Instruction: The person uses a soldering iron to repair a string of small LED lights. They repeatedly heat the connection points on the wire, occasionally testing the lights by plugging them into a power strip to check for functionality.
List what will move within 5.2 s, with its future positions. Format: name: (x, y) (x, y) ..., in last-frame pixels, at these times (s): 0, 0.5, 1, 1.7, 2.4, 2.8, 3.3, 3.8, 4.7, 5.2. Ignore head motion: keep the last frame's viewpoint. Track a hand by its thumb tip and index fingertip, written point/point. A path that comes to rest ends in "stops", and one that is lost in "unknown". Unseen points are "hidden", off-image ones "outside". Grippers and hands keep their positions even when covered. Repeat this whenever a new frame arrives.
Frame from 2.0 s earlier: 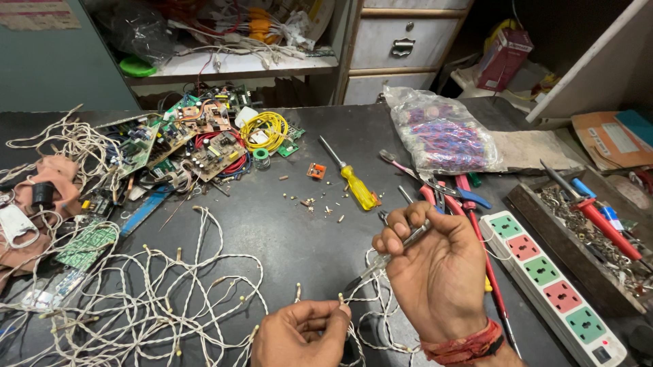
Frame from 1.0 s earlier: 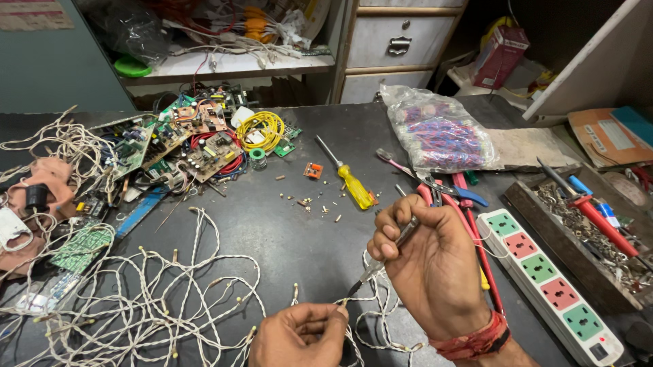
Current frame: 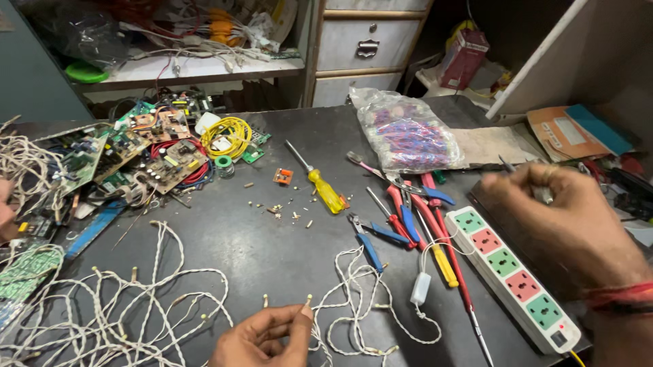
clear-handled tester screwdriver: (541, 196) (500, 243) (518, 225) (509, 228) (486, 224) (489, 220) (516, 223) (510, 231) (505, 234) (506, 188)
white twisted-wire LED string lights: (184, 311) (188, 299) (189, 299) (189, 299) (190, 300) (192, 299) (188, 301) (189, 301) (189, 300) (180, 317)
left hand: (308, 310)/(300, 316) (301, 307)/(292, 305) (302, 306)/(292, 309) (305, 306)/(295, 310) (306, 305)/(297, 308) (308, 306)/(299, 310) (307, 308)/(296, 310) (309, 309)/(299, 309) (309, 312)/(300, 312) (313, 314)/(302, 313)
right hand: (485, 188)/(497, 206) (470, 267)/(475, 247) (489, 231)/(488, 226) (482, 240)/(485, 232) (459, 227)/(458, 216) (466, 219)/(465, 212) (481, 221)/(492, 228) (477, 237)/(482, 237) (476, 240)/(487, 239) (533, 164)/(502, 171)

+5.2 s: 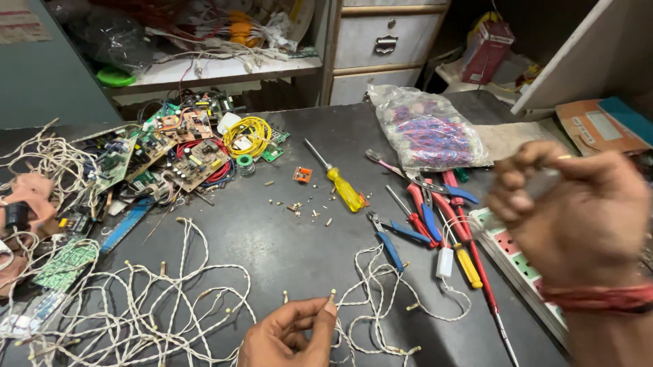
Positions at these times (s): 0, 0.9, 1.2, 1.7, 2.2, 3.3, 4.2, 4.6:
clear-handled tester screwdriver: (536, 186) (380, 257) (373, 257) (370, 246) (371, 254) (373, 255) (395, 237) (387, 246)
white twisted-wire LED string lights: (207, 308) (200, 319) (199, 315) (204, 312) (202, 313) (203, 313) (200, 313) (198, 317)
left hand: (334, 309)/(323, 308) (331, 304)/(323, 307) (329, 301)/(320, 304) (331, 305)/(322, 307) (333, 309)/(323, 311) (335, 313)/(325, 315) (331, 305)/(321, 303) (315, 290)/(306, 286)
right hand: (565, 160)/(532, 167) (435, 217)/(410, 226) (423, 211)/(399, 218) (416, 200)/(385, 206) (420, 200)/(402, 218) (415, 201)/(400, 221) (463, 181)/(445, 202) (351, 261)/(348, 259)

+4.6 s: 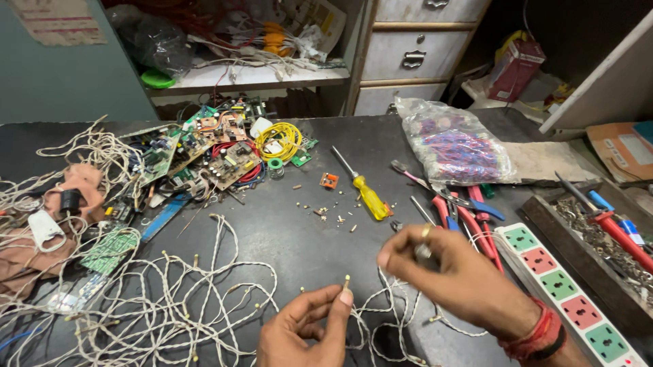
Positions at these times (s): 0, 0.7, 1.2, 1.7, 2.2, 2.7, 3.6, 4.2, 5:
clear-handled tester screwdriver: (423, 255) (396, 291) (411, 264) (408, 267) (412, 268) (410, 268) (413, 261) (408, 264) (401, 269)
white twisted-wire LED string lights: (235, 310) (233, 313) (234, 312) (234, 313) (233, 313) (233, 312) (155, 333) (198, 340) (134, 338)
left hand: (348, 293)/(337, 289) (340, 291)/(333, 275) (354, 291)/(342, 284) (359, 292)/(347, 285) (363, 300)/(353, 294) (361, 299)/(351, 290) (248, 260)/(247, 253) (148, 255)/(153, 249) (275, 291)/(258, 277)
right hand: (387, 267)/(383, 265) (356, 312)/(352, 310) (371, 272)/(366, 272) (369, 273)/(366, 274) (374, 276)/(370, 279) (373, 276)/(368, 281) (377, 266)/(378, 256) (331, 311)/(324, 291) (353, 271)/(346, 250)

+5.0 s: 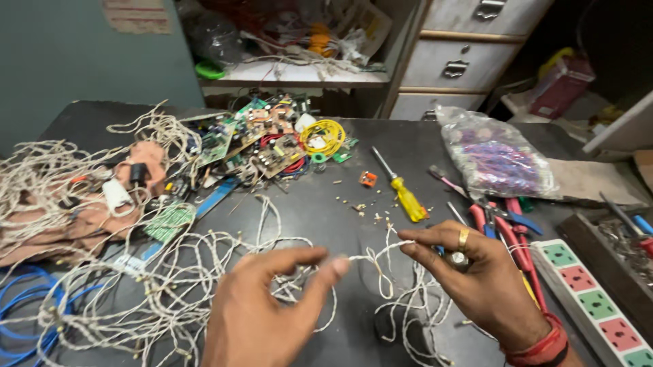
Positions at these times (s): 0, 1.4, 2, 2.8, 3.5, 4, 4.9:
clear-handled tester screwdriver: (457, 261) hidden (380, 326) (466, 264) (448, 275) (448, 268) (506, 250)
white twisted-wire LED string lights: (219, 291) (294, 285) (280, 292) (276, 287) (284, 288) stops
left hand: (340, 266)/(322, 252) (291, 267)/(285, 255) (307, 276)/(302, 265) (369, 296)/(372, 276) (387, 292)/(380, 280) (391, 281)/(384, 277) (381, 276)/(376, 275)
right hand: (409, 259)/(402, 238) (486, 297)/(465, 270) (369, 339)/(363, 326) (415, 263)/(402, 250) (402, 277)/(396, 273) (410, 269)/(402, 273) (589, 214)/(548, 224)

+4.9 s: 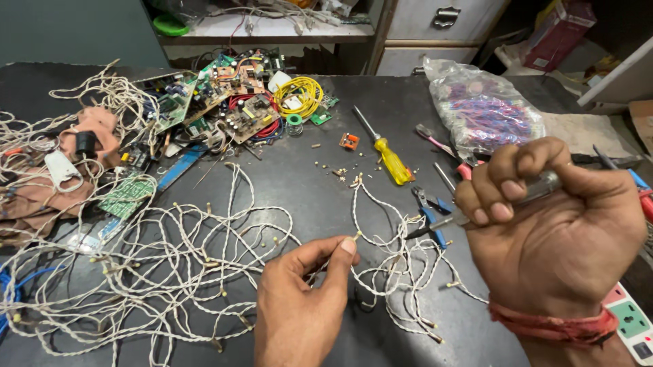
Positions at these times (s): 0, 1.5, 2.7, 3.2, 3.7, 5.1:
clear-handled tester screwdriver: (485, 207) (434, 227) (439, 225) (437, 227) (462, 220) (460, 218)
left hand: (351, 242)/(348, 241) (369, 253)/(358, 228) (372, 253)/(366, 232) (370, 252)/(368, 233) (362, 246)/(353, 233) (371, 259)/(369, 254)
right hand: (579, 162)/(532, 176) (386, 231)/(377, 232) (394, 228)/(382, 232) (391, 231)/(381, 236) (481, 171)/(438, 183) (567, 181)/(514, 194)

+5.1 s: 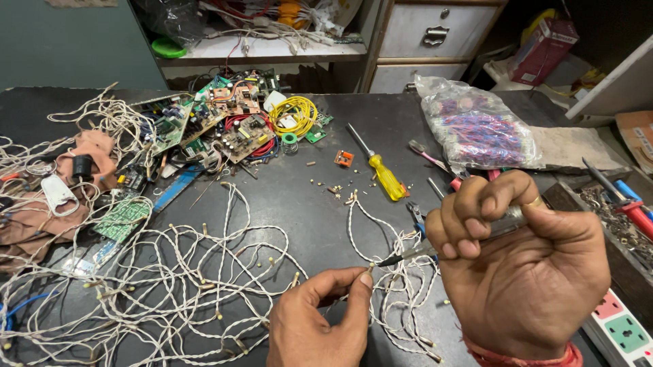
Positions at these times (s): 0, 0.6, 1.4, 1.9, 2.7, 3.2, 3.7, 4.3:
clear-handled tester screwdriver: (449, 241) (450, 240) (426, 232) stops
white twisted-wire LED string lights: (239, 281) (239, 281) (245, 268) stops
right hand: (548, 205)/(498, 218) (547, 202)/(498, 215) (505, 197)/(468, 203) (503, 190)/(479, 201) (493, 191)/(478, 199) (507, 193)/(493, 211) (506, 192)/(493, 211) (497, 192)/(480, 204)

